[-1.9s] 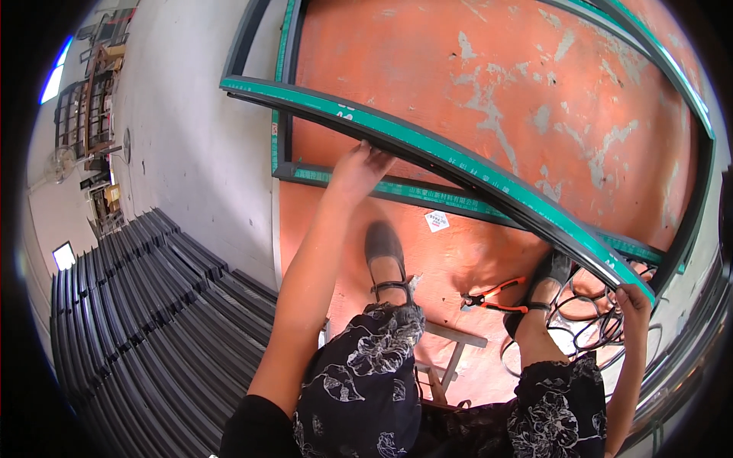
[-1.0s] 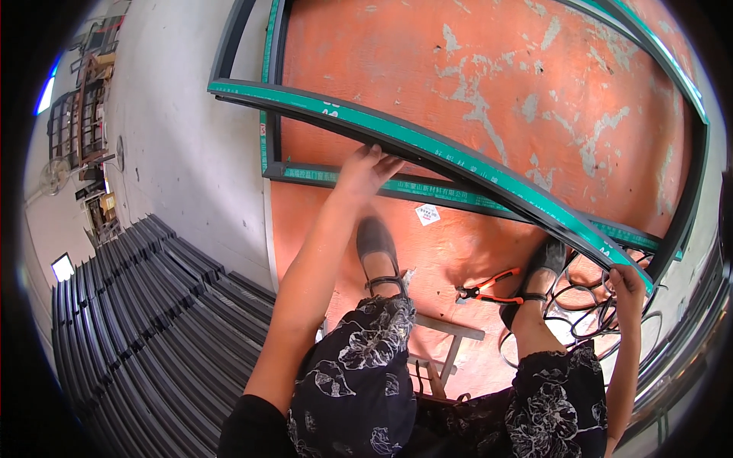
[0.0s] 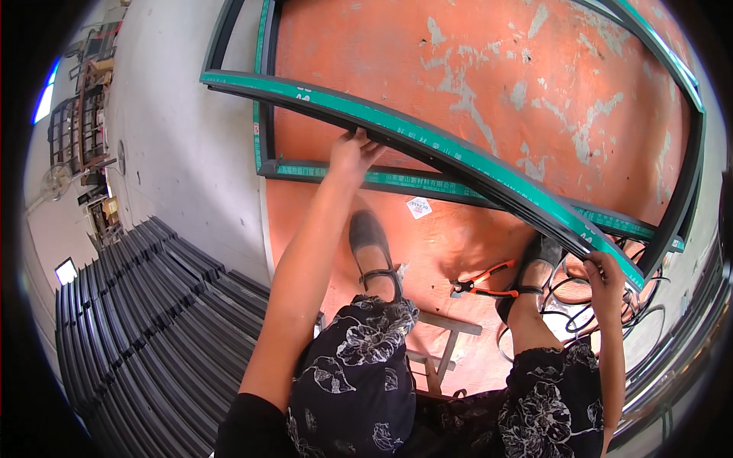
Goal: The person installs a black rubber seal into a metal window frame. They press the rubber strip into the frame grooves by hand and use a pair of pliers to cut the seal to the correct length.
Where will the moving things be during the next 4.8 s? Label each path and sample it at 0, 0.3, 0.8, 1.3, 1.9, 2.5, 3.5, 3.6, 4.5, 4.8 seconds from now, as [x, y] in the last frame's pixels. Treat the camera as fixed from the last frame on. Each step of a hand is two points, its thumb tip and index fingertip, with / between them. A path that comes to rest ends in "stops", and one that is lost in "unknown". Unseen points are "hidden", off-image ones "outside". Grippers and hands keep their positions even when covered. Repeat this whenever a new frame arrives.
dark metal window frame with green tape: [435, 142] [432, 141] [419, 136] [393, 118] [380, 80] [379, 81] [404, 95] [405, 97] [430, 111] [438, 120]
long black rubber seal strip: [567, 243] [566, 242] [579, 246] [572, 247] [538, 224] [528, 229] [539, 224] [539, 223] [529, 215] [519, 220]
left hand: [366, 128]/[370, 125] [378, 134]/[381, 132] [397, 145]/[393, 136] [377, 129]/[381, 121] [338, 82]/[352, 79] [342, 79]/[356, 79] [369, 91]/[380, 94] [372, 97]/[383, 100] [401, 126]/[407, 126] [380, 109]/[389, 106]
right hand: [591, 263]/[591, 259] [589, 262]/[590, 258] [600, 265]/[610, 235] [598, 264]/[612, 241] [567, 235]/[565, 220] [553, 264]/[547, 248] [560, 245]/[555, 226] [558, 243]/[552, 226] [550, 243]/[547, 225] [542, 244]/[540, 227]

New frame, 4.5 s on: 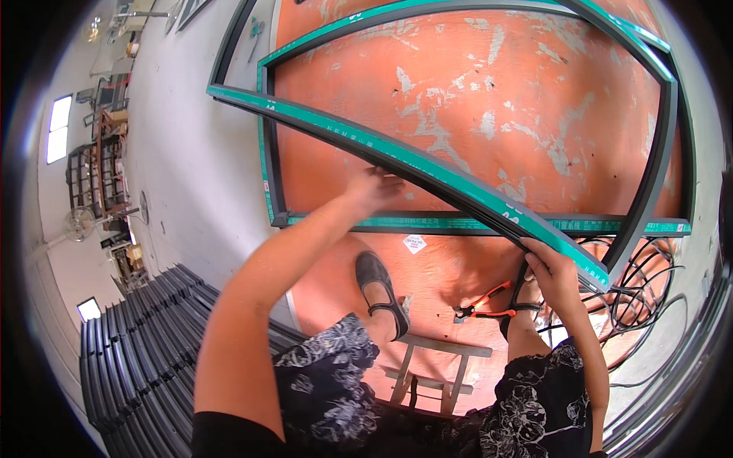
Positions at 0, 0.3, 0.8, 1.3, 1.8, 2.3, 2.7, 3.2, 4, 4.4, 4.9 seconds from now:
dark metal window frame with green tape: [407, 158] [419, 165] [431, 175] [435, 176] [445, 183] [459, 190] [449, 176] [397, 125] [384, 125] [386, 126] [390, 128]
long black rubber seal strip: [510, 236] [503, 243] [503, 246] [502, 243] [506, 244] [551, 275] [569, 267] [492, 222] [541, 278] stops
left hand: [387, 174]/[394, 173] [368, 161]/[376, 156] [375, 161]/[386, 155] [382, 161]/[392, 157] [395, 169]/[407, 169] [420, 179]/[430, 178] [406, 168]/[413, 167] [362, 119]/[377, 112] [344, 116]/[357, 109] [359, 123]/[372, 117] [367, 123]/[379, 120]
right hand: [532, 259]/[527, 243] [525, 261]/[521, 246] [522, 263]/[518, 248] [527, 260]/[521, 248] [523, 261]/[523, 251] [561, 288]/[571, 274] [578, 277]/[592, 248] [514, 234]/[516, 206] [560, 298]/[561, 288] [561, 294]/[562, 285] [553, 301]/[557, 286]

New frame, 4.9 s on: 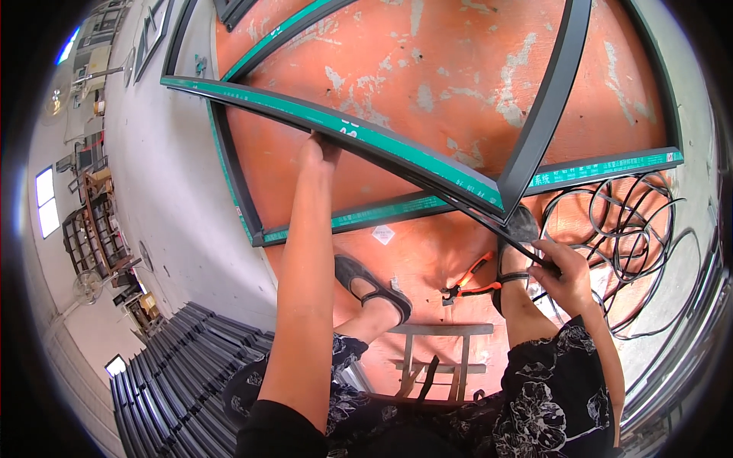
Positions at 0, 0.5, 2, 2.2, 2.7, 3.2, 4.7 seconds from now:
dark metal window frame with green tape: [338, 127] [343, 129] [337, 128] [344, 129] [323, 125] [267, 130] [297, 138]
long black rubber seal strip: [521, 248] [523, 238] [520, 236] [525, 236] [518, 250] [392, 265] [401, 270]
left hand: [315, 128]/[326, 122] [336, 139]/[348, 129] [368, 153]/[380, 150] [387, 156]/[400, 153] [379, 158]/[391, 157] [274, 176]/[290, 184] [322, 171]/[334, 165]
right hand: [539, 268]/[539, 251] [544, 253]/[544, 241] [540, 256]/[541, 243] [542, 256]/[544, 244] [529, 265]/[528, 252] [431, 282]/[423, 272] [439, 310]/[441, 298]

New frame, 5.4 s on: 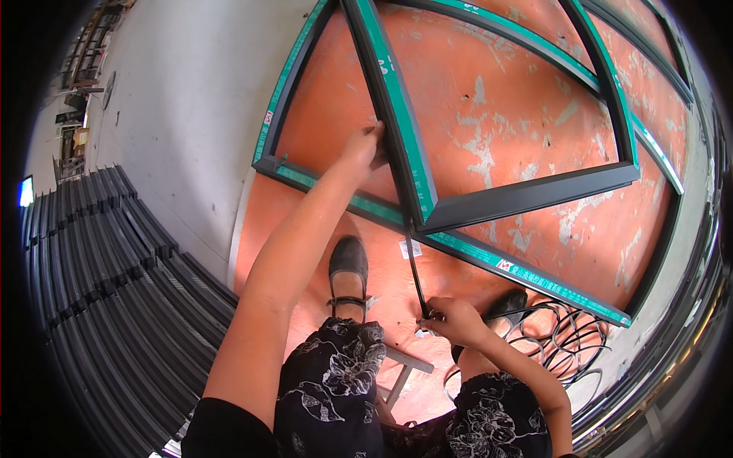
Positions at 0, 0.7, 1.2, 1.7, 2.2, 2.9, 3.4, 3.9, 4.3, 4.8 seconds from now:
dark metal window frame with green tape: [389, 92] [389, 88] [387, 87] [360, 117] [361, 134] [354, 101] [355, 107] [356, 111] [359, 127] [359, 127]
long black rubber seal strip: [417, 281] [415, 281] [421, 280] [400, 304] [390, 322] [391, 300] [388, 299] [386, 303] [397, 318] [396, 312]
orange-handled cutting pliers: [428, 325] [428, 325] [428, 325] [428, 325] [428, 325] [428, 325] [428, 325] [428, 325] [428, 325] [445, 323]
left hand: [381, 121]/[392, 130] [397, 161]/[403, 168] [398, 180]/[404, 178] [377, 221]/[378, 209] [382, 256]/[387, 257] [370, 217]/[375, 220] [370, 224]/[377, 232] [376, 240]/[383, 252] [374, 255]/[380, 263] [372, 248]/[374, 255]
right hand: [425, 325]/[430, 313] [424, 327]/[429, 316] [428, 326]/[433, 314] [425, 346]/[426, 335] [417, 358]/[418, 348] [408, 338]/[410, 328] [405, 340]/[405, 330] [403, 341]/[399, 331] [444, 348]/[440, 346] [445, 325]/[442, 320]

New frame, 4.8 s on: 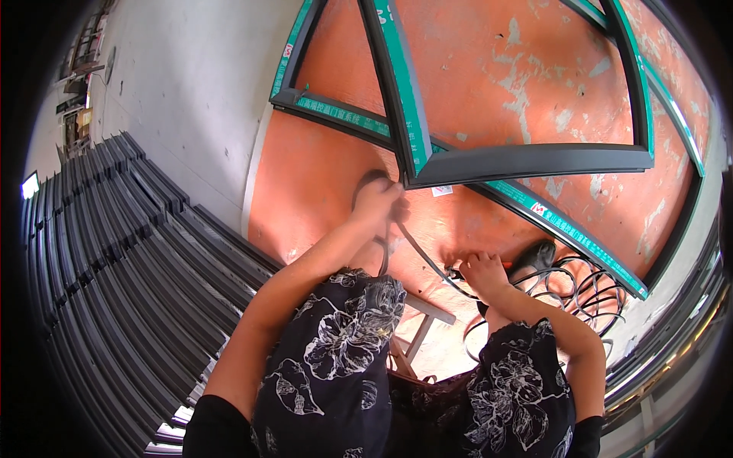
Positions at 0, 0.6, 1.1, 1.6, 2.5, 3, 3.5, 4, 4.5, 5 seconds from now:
dark metal window frame with green tape: [392, 52] [392, 52] [392, 52] [392, 52] [392, 52] [392, 52] [396, 63] [398, 66] stops
long black rubber seal strip: [424, 255] [420, 253] [418, 252] [421, 241] [415, 237] [412, 251] [417, 226] [413, 215] [420, 214] [431, 210]
orange-handled cutting pliers: [472, 270] [474, 228] [439, 230] [420, 205] [432, 205] [459, 223] [466, 231] stops
left hand: [400, 185]/[402, 193] [407, 194]/[410, 201] [408, 198]/[412, 204] [410, 202]/[413, 205] [406, 200]/[406, 202] [407, 203]/[411, 207] [400, 168]/[404, 176] [405, 153]/[410, 165] [408, 174]/[414, 177] [409, 183]/[411, 182]
right hand: [470, 274]/[467, 268] [495, 244]/[496, 225] [471, 266]/[465, 238] [456, 229]/[442, 203] [449, 221]/[438, 199] [462, 242]/[460, 215] [416, 240]/[420, 246] [417, 233]/[423, 237] [426, 230]/[431, 233] [434, 226]/[437, 228]

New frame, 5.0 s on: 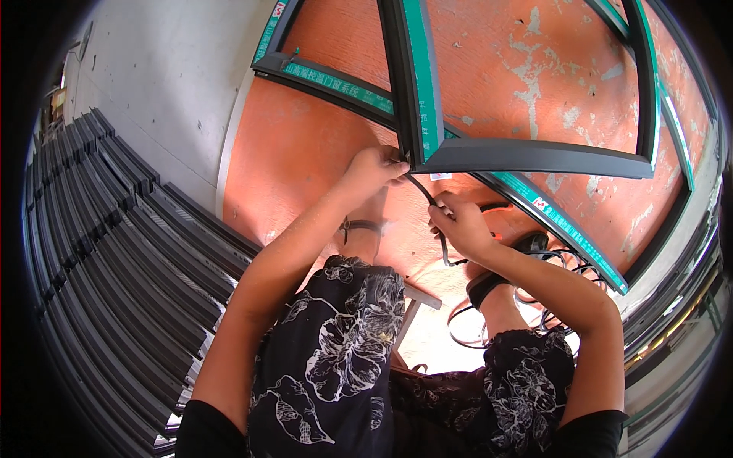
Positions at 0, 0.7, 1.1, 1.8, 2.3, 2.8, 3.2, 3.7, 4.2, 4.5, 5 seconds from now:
dark metal window frame with green tape: [409, 40] [410, 41] [411, 41] [410, 39] [301, 23] [271, 7] [268, 4] outside outside outside outside
long black rubber seal strip: [427, 195] [432, 174] [434, 173] [436, 172] [458, 199] [551, 167] [555, 167] [557, 170] [563, 175] stops
left hand: [405, 165]/[406, 163] [407, 175]/[409, 167] [413, 173]/[412, 170] [424, 169]/[422, 167] [308, 147]/[309, 143] [283, 127]/[287, 126] [294, 131]/[295, 130] [325, 130]/[331, 128] [336, 130]/[343, 129] [354, 128]/[360, 128] [382, 132]/[386, 133]
right hand: [431, 212]/[432, 214] [460, 187]/[452, 175] [458, 187]/[453, 174] [455, 187]/[453, 171] [542, 244]/[538, 237] [595, 188]/[595, 188] [596, 181]/[594, 173] [588, 186]/[590, 177] [586, 193]/[587, 184] stops

